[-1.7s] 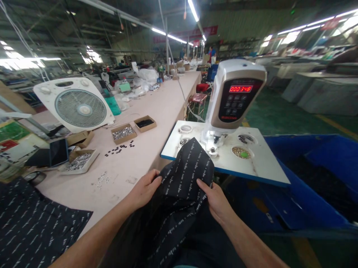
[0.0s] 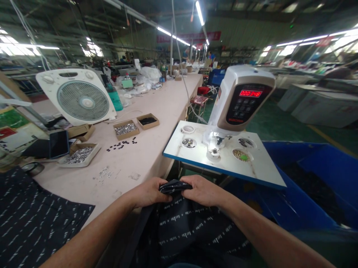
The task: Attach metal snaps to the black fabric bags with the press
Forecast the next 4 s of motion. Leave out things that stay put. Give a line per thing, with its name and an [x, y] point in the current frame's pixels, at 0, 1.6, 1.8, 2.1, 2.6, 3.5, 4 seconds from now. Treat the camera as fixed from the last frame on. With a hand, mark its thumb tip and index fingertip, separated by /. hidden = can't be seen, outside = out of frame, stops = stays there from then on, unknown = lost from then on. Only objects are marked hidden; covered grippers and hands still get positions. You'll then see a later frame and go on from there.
black printed fabric bag: [185, 223] hidden hidden [189, 227] [195, 257] [185, 262] [186, 250]
small black snap cap: hidden [136, 140] [144, 150] [179, 193] [191, 229] [186, 237] hidden
right hand: [187, 193]/[185, 194] [138, 139]/[137, 142] [146, 150]/[146, 152] [179, 195]/[180, 190] [193, 234]/[190, 224] [192, 238]/[183, 231] outside/[181, 225]

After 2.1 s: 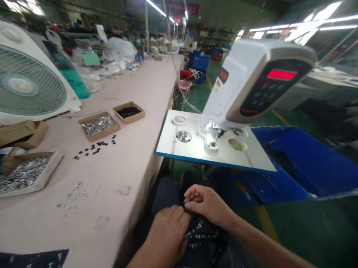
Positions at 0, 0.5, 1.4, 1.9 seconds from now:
black printed fabric bag: [201, 240] outside outside outside
small black snap cap: [185, 203] [211, 252] [209, 267] hidden
left hand: [184, 234]/[188, 225] outside outside outside
right hand: [186, 205]/[185, 198] [214, 258]/[210, 246] [215, 266]/[204, 261] outside/[199, 253]

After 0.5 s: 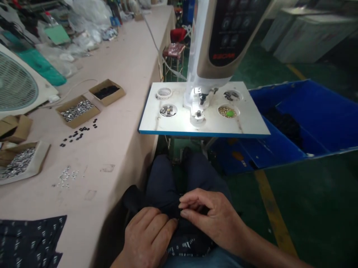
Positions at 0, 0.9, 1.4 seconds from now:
black printed fabric bag: [187, 240] [177, 246] [178, 231]
small black snap cap: [180, 209] [176, 219] hidden
left hand: [169, 231]/[176, 224] [162, 230]/[175, 227] [164, 222]/[170, 223]
right hand: [183, 213]/[179, 205] [182, 219]/[172, 215] [181, 256]/[169, 210]

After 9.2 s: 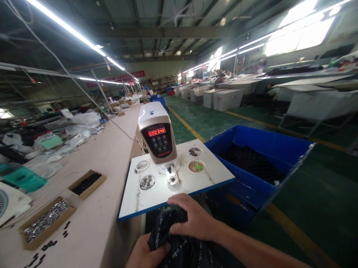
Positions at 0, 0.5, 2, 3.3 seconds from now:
black printed fabric bag: [179, 238] [189, 235] [179, 206] [172, 211]
right hand: [173, 222]/[169, 201] [183, 226]/[182, 218] [173, 176]/[174, 178] [174, 172]/[175, 172]

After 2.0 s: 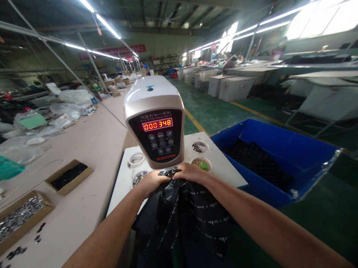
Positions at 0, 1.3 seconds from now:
black printed fabric bag: [179, 216] [169, 220]
right hand: [173, 178]/[175, 179] [174, 172]/[175, 171]

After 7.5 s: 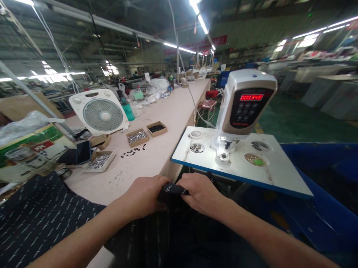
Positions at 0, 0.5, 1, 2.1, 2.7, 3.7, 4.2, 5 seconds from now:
black printed fabric bag: [165, 220] [183, 218] [180, 221] [182, 226] [183, 222] hidden hidden [188, 247]
small black snap cap: hidden hidden hidden hidden hidden hidden [145, 146] [188, 221]
left hand: [163, 200]/[166, 190] [164, 187]/[171, 188] [174, 206]/[175, 204] [177, 198]/[183, 196] [174, 194]/[181, 195] unknown
right hand: [182, 190]/[177, 188] [181, 194]/[181, 192] [182, 195]/[184, 195] [184, 204]/[177, 191] [185, 203]/[172, 186] [144, 154]/[144, 155] [147, 148]/[146, 149] [187, 226]/[190, 220]

